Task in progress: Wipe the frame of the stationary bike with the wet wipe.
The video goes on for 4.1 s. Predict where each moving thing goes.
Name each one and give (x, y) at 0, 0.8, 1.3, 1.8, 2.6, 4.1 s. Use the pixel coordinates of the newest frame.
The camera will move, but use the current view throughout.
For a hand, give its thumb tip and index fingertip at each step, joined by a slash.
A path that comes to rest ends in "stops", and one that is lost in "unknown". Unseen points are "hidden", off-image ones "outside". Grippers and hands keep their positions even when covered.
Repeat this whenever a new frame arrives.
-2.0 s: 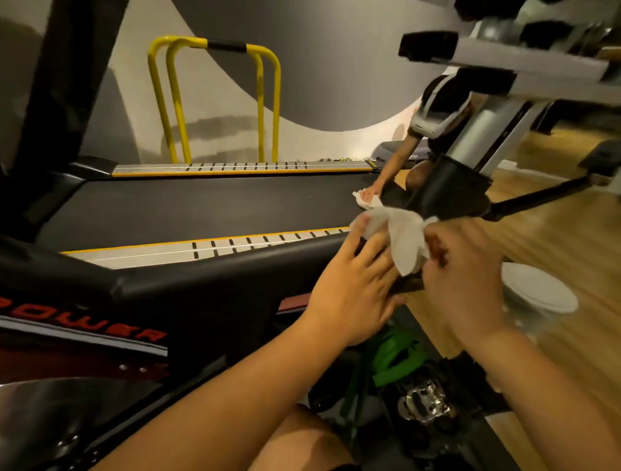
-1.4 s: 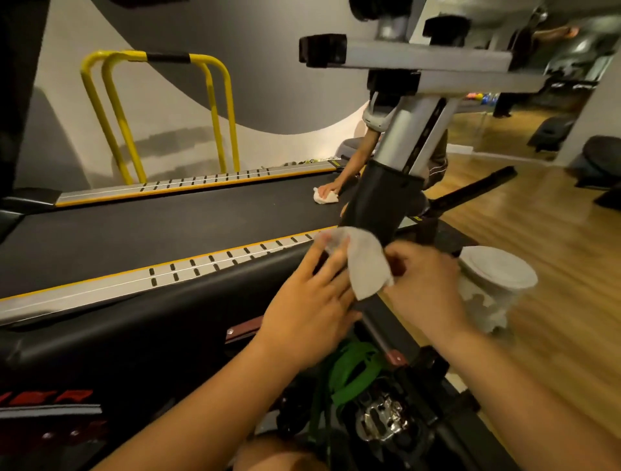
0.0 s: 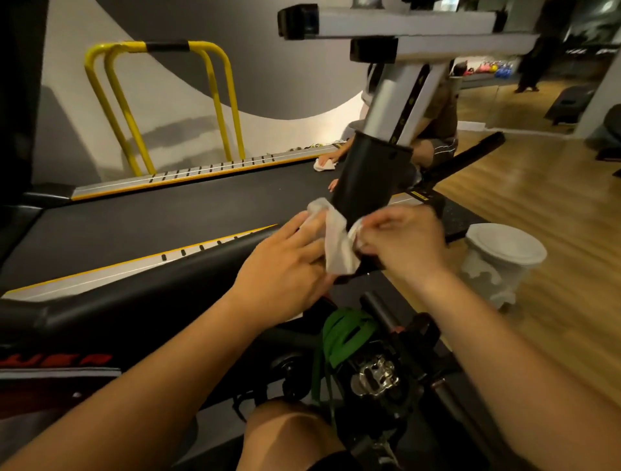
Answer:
white wet wipe: (338, 239) (229, 261) (80, 349) (159, 342) (121, 376) (121, 392)
left hand: (334, 267)/(334, 249) (216, 270)/(198, 278) (62, 372)/(69, 355) (180, 382)/(160, 337) (172, 394)/(127, 360) (160, 374)/(140, 377)
right hand: (358, 231)/(354, 227) (257, 256)/(251, 263) (130, 348)/(126, 339) (190, 335)/(186, 335) (165, 371)/(155, 363) (197, 363)/(193, 358)

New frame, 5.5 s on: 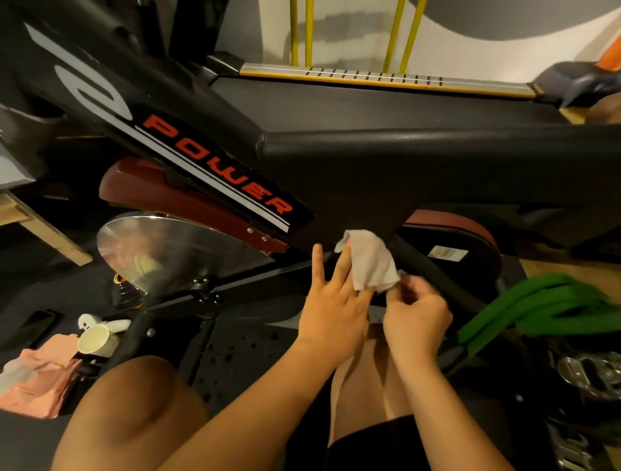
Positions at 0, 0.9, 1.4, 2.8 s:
white wet wipe: (369, 259) (343, 268) (319, 288) (242, 287)
left hand: (366, 309)/(372, 260) (333, 322)/(341, 261) (332, 337)/(313, 289) (278, 307)/(259, 281)
right hand: (395, 284)/(393, 273) (370, 268)/(374, 259) (349, 280)/(357, 268) (281, 294)/(279, 275)

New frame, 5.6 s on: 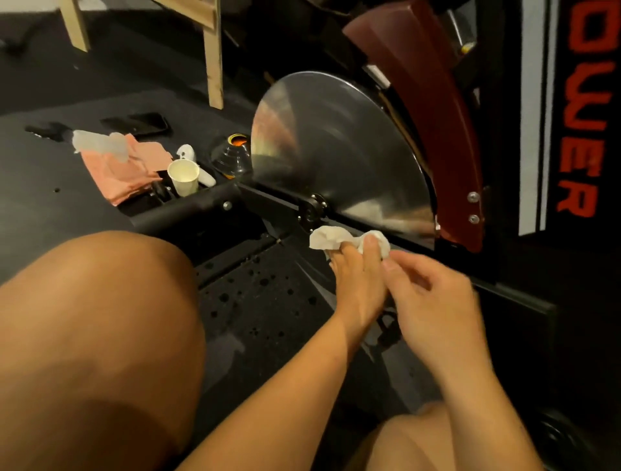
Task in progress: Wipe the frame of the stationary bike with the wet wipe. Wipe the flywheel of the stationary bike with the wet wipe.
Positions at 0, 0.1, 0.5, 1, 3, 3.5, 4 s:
white wet wipe: hidden (336, 236) (393, 257) (372, 231) hidden (254, 196) (255, 185)

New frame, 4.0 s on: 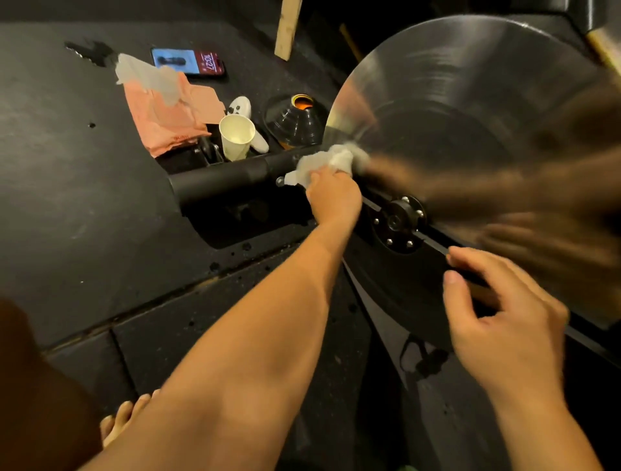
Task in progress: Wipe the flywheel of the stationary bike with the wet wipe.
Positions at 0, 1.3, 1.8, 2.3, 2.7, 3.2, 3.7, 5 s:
white wet wipe: (322, 164) (400, 107) (453, 117) (508, 221) (378, 135) (360, 151) (323, 189) hidden
left hand: (332, 177)/(327, 177) (436, 127)/(400, 102) (502, 153)/(458, 117) (541, 253)/(499, 192) (389, 151)/(359, 151) (368, 176)/(359, 171) (346, 230)/(340, 218) unknown
right hand: (452, 269)/(447, 249) (493, 293)/(476, 281) (452, 323)/(444, 312) (508, 341)/(511, 327) (509, 306)/(503, 309) (499, 310)/(492, 300) (503, 319)/(497, 301) (499, 326)/(495, 306)

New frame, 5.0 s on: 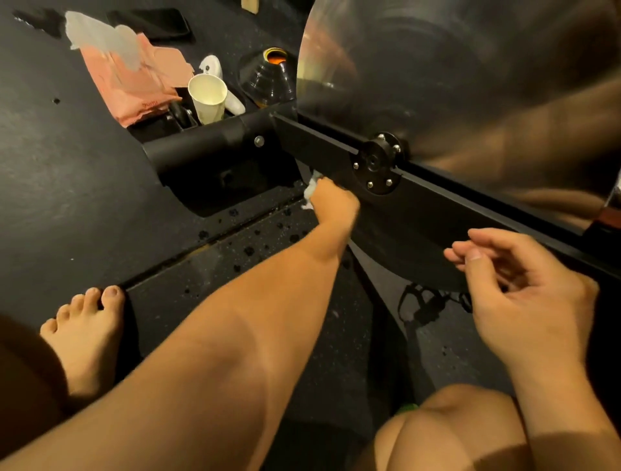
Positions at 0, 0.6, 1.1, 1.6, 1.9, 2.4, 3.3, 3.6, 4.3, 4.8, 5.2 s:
white wet wipe: hidden (330, 191) (367, 217) (475, 280) (426, 250) (417, 246) (390, 238) (445, 257) outside outside outside
right hand: (476, 244)/(470, 224) (476, 245)/(469, 227) (472, 246)/(465, 232) (485, 307)/(478, 303) (485, 301)/(477, 302) (534, 284)/(515, 279) (509, 258)/(498, 262) (489, 259)/(487, 255) outside outside outside

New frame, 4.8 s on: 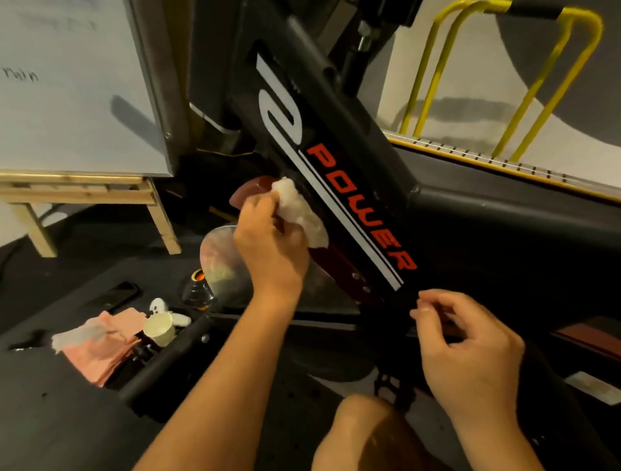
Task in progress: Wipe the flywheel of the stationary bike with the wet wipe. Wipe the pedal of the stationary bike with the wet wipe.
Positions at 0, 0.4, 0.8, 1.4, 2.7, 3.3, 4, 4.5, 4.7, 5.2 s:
white wet wipe: (300, 211) (314, 235) (364, 256) (527, 272) (570, 311) (413, 323) (530, 393) (443, 378) (486, 391) (472, 423)
left hand: (288, 217)/(287, 202) (302, 233)/(308, 232) (346, 259)/(353, 255) (473, 279)/(511, 262) (555, 245)/(561, 197) (599, 234)/(567, 194) (597, 235)/(560, 191) (599, 244)/(568, 190) (598, 241)/(559, 194) (583, 236)/(539, 199)
right hand: (424, 306)/(416, 295) (423, 301)/(416, 291) (428, 292)/(416, 288) (544, 279)/(557, 276) (601, 324)/(602, 313) (437, 333)/(434, 317) (539, 397)/(543, 389) (463, 387)/(462, 378) (488, 399)/(488, 391) (488, 439)/(488, 433)

